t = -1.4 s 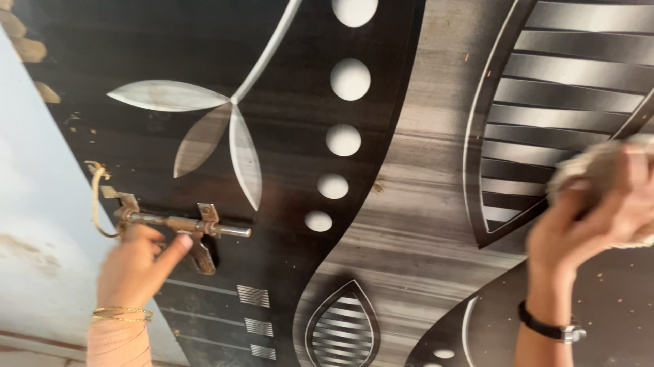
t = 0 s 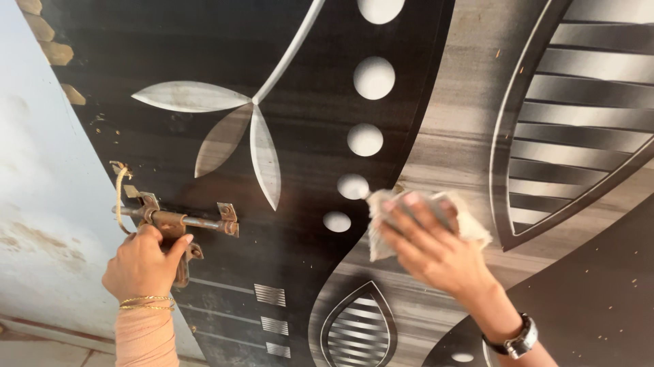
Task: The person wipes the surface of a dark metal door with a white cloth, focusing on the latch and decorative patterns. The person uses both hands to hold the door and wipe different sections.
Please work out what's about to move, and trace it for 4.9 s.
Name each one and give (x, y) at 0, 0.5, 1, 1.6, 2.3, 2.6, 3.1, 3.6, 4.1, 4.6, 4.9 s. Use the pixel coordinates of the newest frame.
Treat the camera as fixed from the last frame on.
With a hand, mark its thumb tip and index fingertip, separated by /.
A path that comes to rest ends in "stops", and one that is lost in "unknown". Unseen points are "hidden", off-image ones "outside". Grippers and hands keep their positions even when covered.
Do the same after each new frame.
white cloth: (427, 222) (384, 250) (345, 276) (538, 184) outside (351, 260) outside (555, 173) (399, 170) outside (372, 190)
left hand: (191, 239)/(160, 246) (218, 238)/(186, 250) (294, 273)/(232, 224) (330, 277)/(268, 222) (330, 278)/(267, 223) (322, 275)/(271, 223) (333, 278)/(274, 223) (357, 289)/(330, 228) (349, 272)/(332, 235) (390, 283)/(380, 249) (450, 246)/(409, 189)

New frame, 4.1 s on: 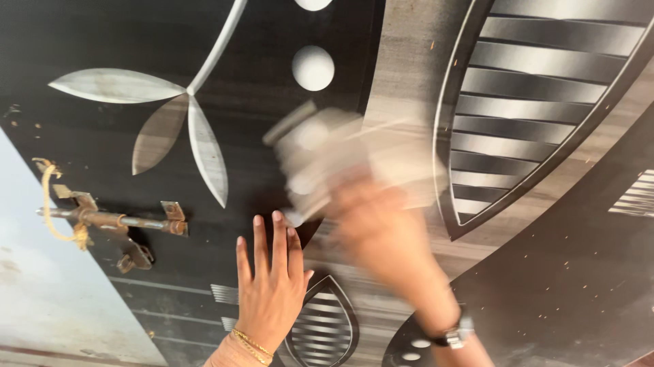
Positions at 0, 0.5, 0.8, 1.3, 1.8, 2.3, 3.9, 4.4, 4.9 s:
white cloth: (353, 163) (630, 132) (324, 185) (85, 180) (346, 190) (248, 253) (423, 179) (455, 190) (234, 174)
left hand: (308, 269)/(288, 232) (341, 279)/(329, 245) (399, 238)/(357, 182) (115, 142)/(74, 144) (362, 211)/(357, 174) (287, 273)/(278, 272) (405, 191)/(445, 175) (445, 206)/(477, 178) (277, 213)/(242, 165)
right hand: (359, 234)/(350, 210) (503, 166)/(594, 132) (328, 244)/(322, 209) (460, 171)/(484, 130) (455, 177)/(474, 140) (450, 185)/(464, 150) (552, 166)/(576, 134) (514, 177)/(535, 138) (503, 170)/(524, 132)

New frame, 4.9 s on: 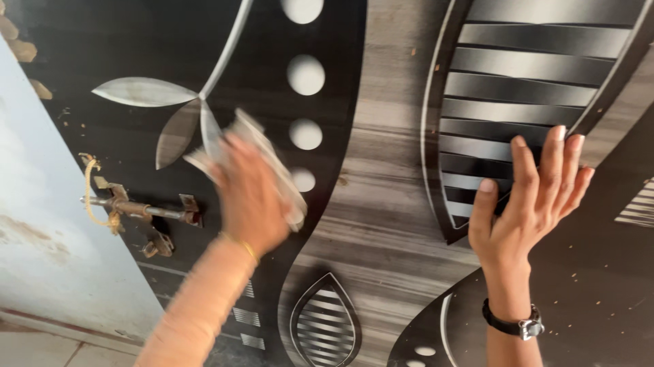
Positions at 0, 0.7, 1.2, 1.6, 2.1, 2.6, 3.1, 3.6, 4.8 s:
white cloth: (250, 168) (239, 212) (211, 142) (190, 191) (165, 137) (105, 160) (223, 37) (487, 25) (293, 225)
left hand: (287, 207)/(258, 161) (273, 239)/(243, 194) (186, 206)/(159, 168) (125, 191)/(121, 180) (219, 221)/(175, 182) (288, 256)/(249, 203) (286, 260)/(238, 201) (284, 255)/(230, 195) (212, 224)/(206, 191)
right hand: (493, 174)/(516, 139) (358, 226)/(369, 184) (190, 197)/(185, 143) (199, 212)/(155, 193) (186, 156)/(129, 145) (124, 183)/(81, 172) (208, 65)/(173, 19) (470, 51)/(479, 1) (289, 215)/(254, 201)

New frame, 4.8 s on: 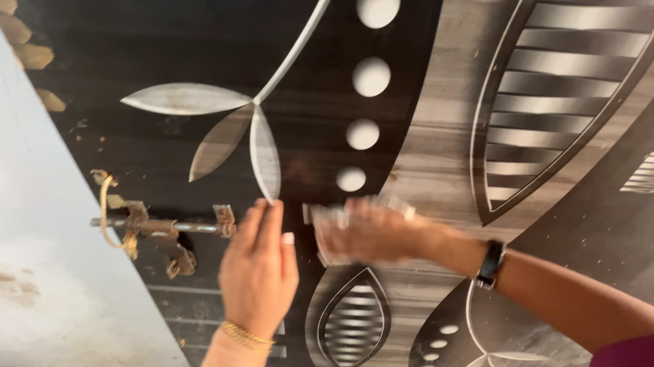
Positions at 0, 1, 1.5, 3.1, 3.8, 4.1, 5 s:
white cloth: (358, 226) (579, 152) (603, 169) (628, 158) (605, 140) (426, 166) (370, 246)
left hand: (286, 237)/(274, 204) (330, 274)/(310, 219) (319, 265)/(315, 220) (323, 271)/(299, 221) (325, 268)/(301, 221) stops
right hand: (349, 217)/(315, 208) (528, 169)/(550, 131) (562, 173)/(574, 159) (611, 151)/(620, 131) (548, 158)/(565, 127) (429, 232)/(434, 210) (381, 275)/(366, 236)

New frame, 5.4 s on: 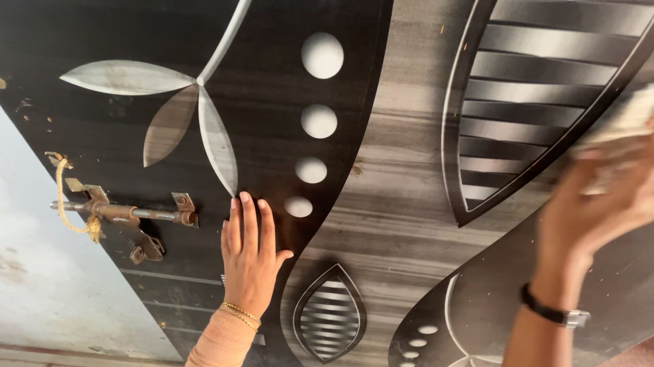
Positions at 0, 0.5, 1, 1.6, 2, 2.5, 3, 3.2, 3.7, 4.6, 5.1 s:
white cloth: (623, 138) (591, 110) (405, 158) (589, 164) (429, 139) (472, 151) (574, 128) (619, 118) (580, 107) (587, 173) (416, 209)
right hand: (592, 170)/(615, 157) (560, 141)/(552, 138) (404, 200)/(396, 185) (549, 176)/(583, 160) (419, 199)/(413, 164) (453, 206)/(451, 183) (627, 160)/(613, 166) (543, 168)/(576, 147) (518, 158)/(538, 125) (586, 161)/(587, 178) (419, 223)/(424, 227)

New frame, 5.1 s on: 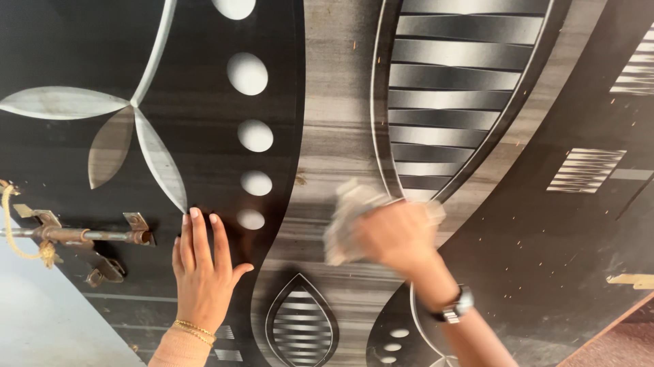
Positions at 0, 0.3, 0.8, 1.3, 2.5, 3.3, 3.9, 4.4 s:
white cloth: (376, 217) (300, 295) (398, 210) (338, 247) (93, 70) (117, 126) (485, 122) (501, 159)
left hand: (251, 265)/(214, 217) (254, 268)/(217, 219) (253, 268)/(219, 217) (254, 266)/(222, 214) (237, 263)/(209, 223) (240, 269)/(208, 220) (245, 276)/(185, 223) (240, 281)/(183, 221)
right hand: (380, 231)/(384, 235) (288, 299)/(289, 296) (384, 209)/(392, 218) (340, 254)/(339, 256) (81, 108)/(31, 64) (112, 145)/(51, 101) (451, 128)/(502, 67) (470, 168)/(519, 136)

